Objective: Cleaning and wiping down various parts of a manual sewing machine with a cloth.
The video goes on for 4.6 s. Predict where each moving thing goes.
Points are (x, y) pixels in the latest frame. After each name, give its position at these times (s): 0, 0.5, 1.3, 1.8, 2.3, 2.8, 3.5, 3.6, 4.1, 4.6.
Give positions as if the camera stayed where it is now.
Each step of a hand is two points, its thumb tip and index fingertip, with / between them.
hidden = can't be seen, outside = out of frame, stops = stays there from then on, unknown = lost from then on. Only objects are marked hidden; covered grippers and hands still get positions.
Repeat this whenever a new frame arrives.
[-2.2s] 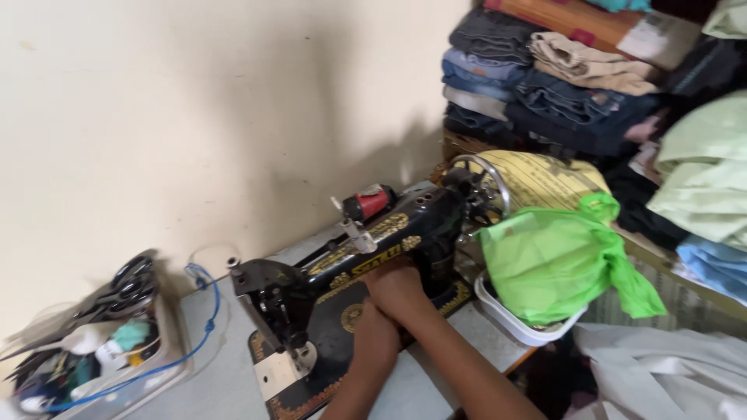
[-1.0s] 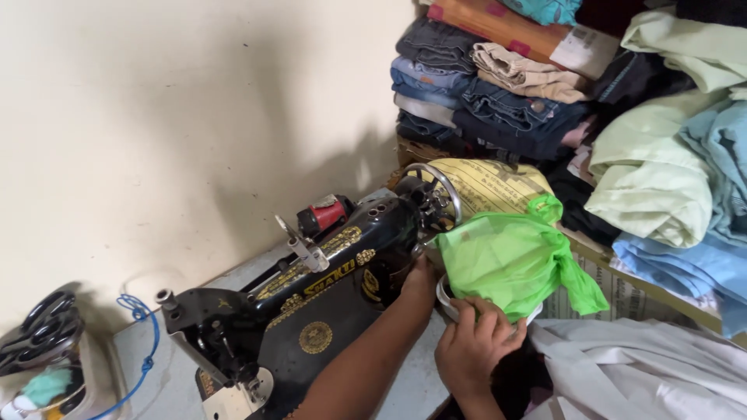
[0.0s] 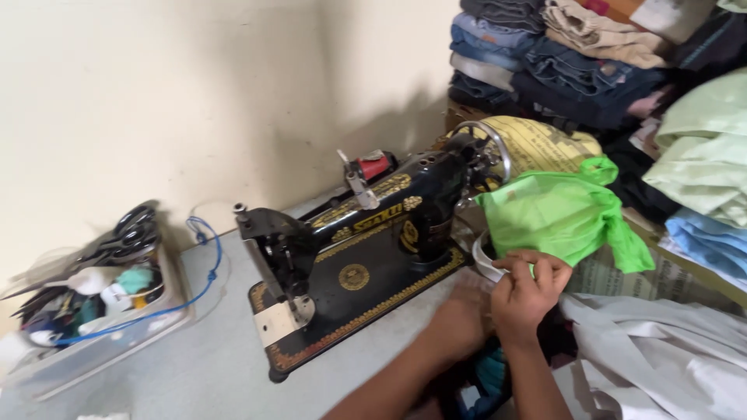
pale pink wiping cloth: (433, 280) (408, 311) (450, 267) (383, 262) (395, 274) (407, 288) (445, 291) (467, 277) (436, 250) (447, 225)
left hand: (491, 319)/(495, 305) (398, 307)/(416, 303) (378, 260)/(371, 245) (356, 272)/(354, 253) (357, 269)/(353, 254) (354, 270)/(358, 261) (356, 272)/(361, 267) (358, 272)/(363, 268) (365, 273)/(369, 265) (415, 212)/(415, 177)
right hand: (509, 274)/(497, 264) (491, 287)/(480, 282) (452, 252)/(460, 260) (383, 271)/(390, 267) (379, 249)/(370, 240) (417, 300)/(409, 290) (455, 308)/(445, 294) (471, 294)/(469, 281) (456, 273)/(448, 257) (451, 142)/(453, 148)

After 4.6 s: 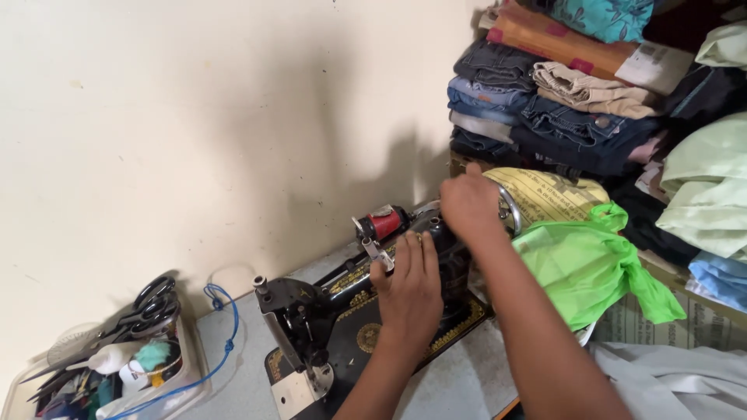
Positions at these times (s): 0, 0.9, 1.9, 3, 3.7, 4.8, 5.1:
pale pink wiping cloth: (455, 275) (475, 222) hidden (462, 219) (468, 236) (465, 205) (465, 198)
left hand: (423, 266)/(421, 233) (427, 267)/(421, 235) (384, 283)/(378, 265) (387, 283)/(379, 257) (388, 285)/(378, 258) (392, 286)/(386, 259) (390, 285)/(387, 256)
right hand: (452, 194)/(454, 199) (472, 249)/(469, 227) (395, 249)/(385, 242) (472, 264)/(460, 223) (471, 244)/(478, 219) (423, 205)/(427, 212) (420, 211)/(422, 215)

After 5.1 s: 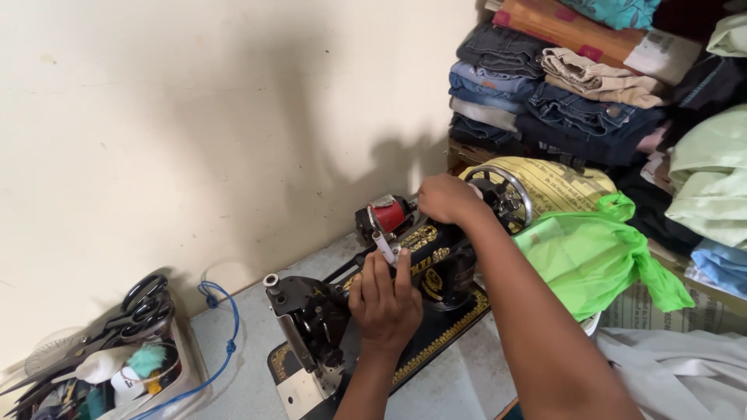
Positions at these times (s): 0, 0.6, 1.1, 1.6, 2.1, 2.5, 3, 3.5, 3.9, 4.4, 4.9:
pale pink wiping cloth: (474, 190) (347, 262) (354, 264) (406, 211) (410, 217) (414, 222) (417, 221) (404, 215) (355, 260) (385, 249) (463, 187)
left hand: (401, 279)/(399, 249) (404, 277)/(402, 250) (410, 280)/(406, 273) (411, 282)/(409, 274) (410, 284)/(409, 273) (408, 280)/(408, 273) (414, 284)/(412, 274) (410, 292)/(407, 267) (414, 291)/(416, 271) (419, 285)/(421, 271) (411, 286)/(416, 269)
right hand: (427, 203)/(428, 206) (348, 247)/(335, 253) (368, 265)/(360, 266) (424, 210)/(418, 212) (411, 225)/(401, 226) (413, 228)/(404, 217) (433, 223)/(416, 222) (415, 212)/(401, 200) (363, 260)/(348, 259) (393, 240)/(386, 247) (488, 190)/(471, 183)

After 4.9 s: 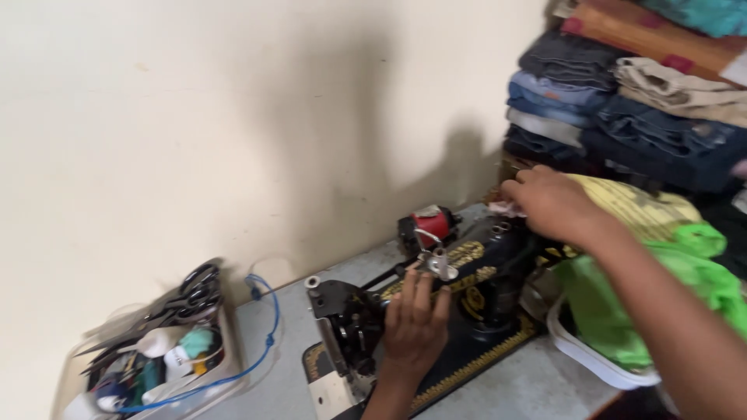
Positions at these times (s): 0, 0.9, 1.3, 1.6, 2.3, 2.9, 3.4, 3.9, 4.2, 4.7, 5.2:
pale pink wiping cloth: (505, 208) (567, 226) (576, 239) (561, 264) (541, 236) (549, 259) (524, 287) (526, 293) (517, 293) (518, 293) (562, 266)
small white cloth scrap: hidden hidden (575, 251) hidden hidden hidden hidden hidden hidden hidden (462, 417)
left hand: (440, 303)/(447, 288) (524, 235)/(510, 205) (546, 263)/(562, 218) (540, 247)/(568, 233) (518, 219)/(535, 196) (511, 240)/(523, 221) (523, 245)/(524, 221) (541, 283)/(539, 269) (522, 287)/(523, 280) (514, 285)/(525, 281) (510, 265)/(529, 243)
right hand: (532, 214)/(514, 205) (584, 231)/(589, 222) (579, 257)/(580, 230) (551, 271)/(554, 258) (557, 255)/(541, 216) (536, 276)/(537, 261) (519, 308)/(528, 289) (495, 308)/(524, 287) (495, 307)/(513, 298) (492, 305)/(506, 307) (587, 277)/(585, 255)

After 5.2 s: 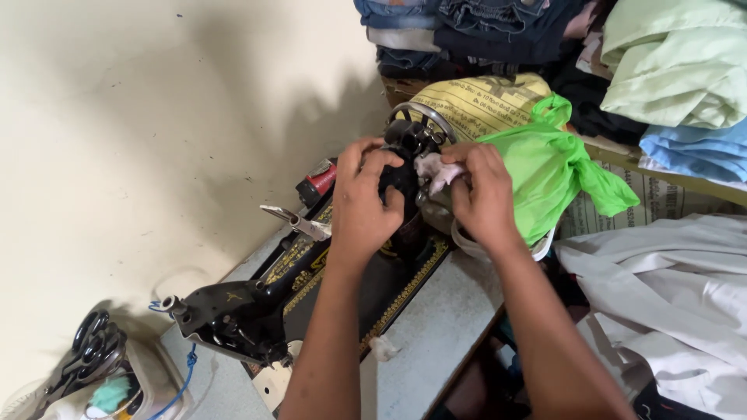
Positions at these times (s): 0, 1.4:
left hand: (387, 190)/(393, 162) (400, 192)/(405, 172)
right hand: (462, 173)/(452, 153) (453, 182)/(454, 174)

